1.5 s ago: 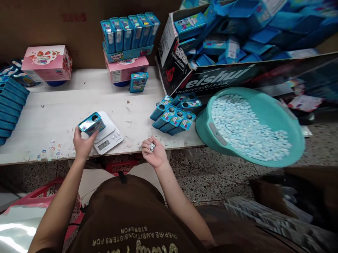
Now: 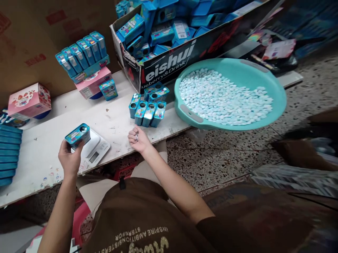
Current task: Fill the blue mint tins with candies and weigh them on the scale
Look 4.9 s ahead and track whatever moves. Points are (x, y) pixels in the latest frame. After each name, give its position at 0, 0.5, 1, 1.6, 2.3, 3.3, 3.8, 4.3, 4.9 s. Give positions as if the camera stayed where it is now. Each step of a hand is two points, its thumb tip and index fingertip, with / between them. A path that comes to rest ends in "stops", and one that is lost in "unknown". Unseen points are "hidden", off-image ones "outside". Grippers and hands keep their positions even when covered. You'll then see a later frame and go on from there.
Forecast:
blue mint tin: (78, 136) (76, 141) (76, 144) stops
handful of pale candies: (136, 136) (161, 147) (157, 145) (154, 146) (120, 144) (212, 93) hidden hidden hidden
left hand: (84, 141)/(76, 138) (81, 145)/(73, 142) (64, 166)/(56, 163) (71, 166)/(68, 163) (103, 151)/(101, 144) (66, 138)/(66, 137) (74, 146)/(62, 138) (51, 159)/(44, 153) (47, 163)/(46, 157)
right hand: (134, 125)/(137, 131) (156, 132)/(163, 144) (153, 132)/(160, 142) (150, 132)/(156, 142) (113, 134)/(112, 138) (209, 65)/(209, 84) unknown

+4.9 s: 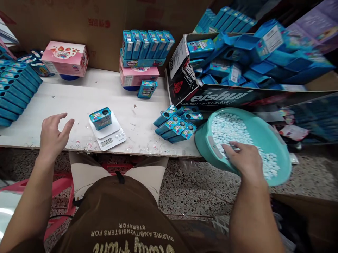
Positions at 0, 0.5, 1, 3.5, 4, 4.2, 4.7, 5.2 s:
blue mint tin: (101, 118) (101, 118) (101, 118) outside outside outside hidden hidden
blue mint tin: (165, 116) (165, 116) (165, 116) (165, 116) (165, 116) (165, 116) (165, 116) (162, 103)
left hand: (73, 121)/(69, 115) (81, 132)/(79, 128) (82, 134)/(80, 131) outside outside unknown

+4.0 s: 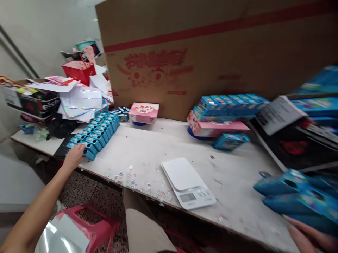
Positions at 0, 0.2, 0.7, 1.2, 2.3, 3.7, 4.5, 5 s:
blue mint tin: (277, 183) (277, 183) (277, 183) (276, 161) (228, 199) (186, 167) (179, 158) (180, 158)

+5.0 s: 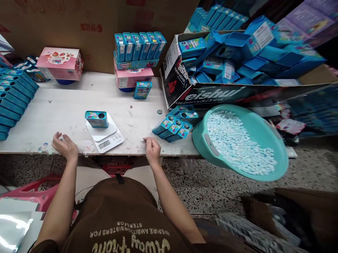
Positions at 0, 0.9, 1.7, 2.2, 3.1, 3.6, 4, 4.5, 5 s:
blue mint tin: (97, 119) (102, 118) (131, 127) (129, 128) (106, 118) (95, 116) (97, 119) stops
handful of pale candies: hidden hidden hidden (136, 132) (142, 134) (146, 139) (150, 143) (149, 143) (148, 140)
left hand: (65, 136)/(59, 132) (107, 123)/(101, 115) (127, 129)/(140, 126) (125, 130)/(137, 126) (114, 123)/(103, 112) (101, 121)/(89, 111) (68, 138)/(66, 134) (75, 139)/(75, 139) (99, 127)/(83, 114)
right hand: (149, 139)/(143, 140) (146, 128)/(138, 127) unknown

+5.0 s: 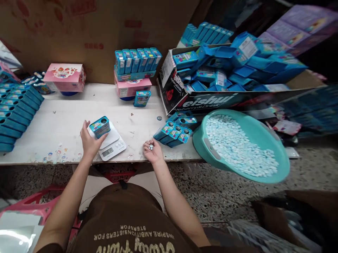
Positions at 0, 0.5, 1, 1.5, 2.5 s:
blue mint tin: (100, 127) (136, 132) (135, 132) (117, 119) (97, 127)
handful of pale candies: (151, 147) (141, 136) (142, 137) (143, 137) (143, 143)
left hand: (103, 135)/(88, 124) (130, 132)/(142, 129) (130, 132)/(142, 130) (124, 125)/(117, 117) (84, 144)/(72, 138)
right hand: (151, 139)/(153, 143) (143, 129)/(141, 127) (142, 130)/(142, 128) (143, 131)/(145, 131) (141, 134)/(140, 135)

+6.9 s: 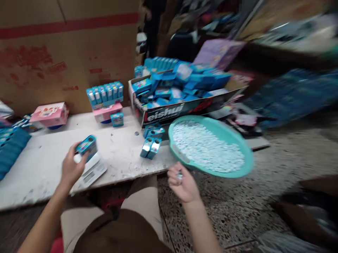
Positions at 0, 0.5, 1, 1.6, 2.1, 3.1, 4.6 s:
blue mint tin: (87, 148) (83, 151) (80, 153) (82, 157) stops
handful of pale candies: (180, 175) (165, 180) (167, 188) (161, 189) (160, 189) (83, 141) hidden
right hand: (172, 165)/(177, 172) (163, 164)/(164, 173) (162, 172)/(165, 181) (157, 177)/(161, 184) (157, 177)/(161, 184) (83, 131)/(81, 137) (77, 132)/(72, 144)

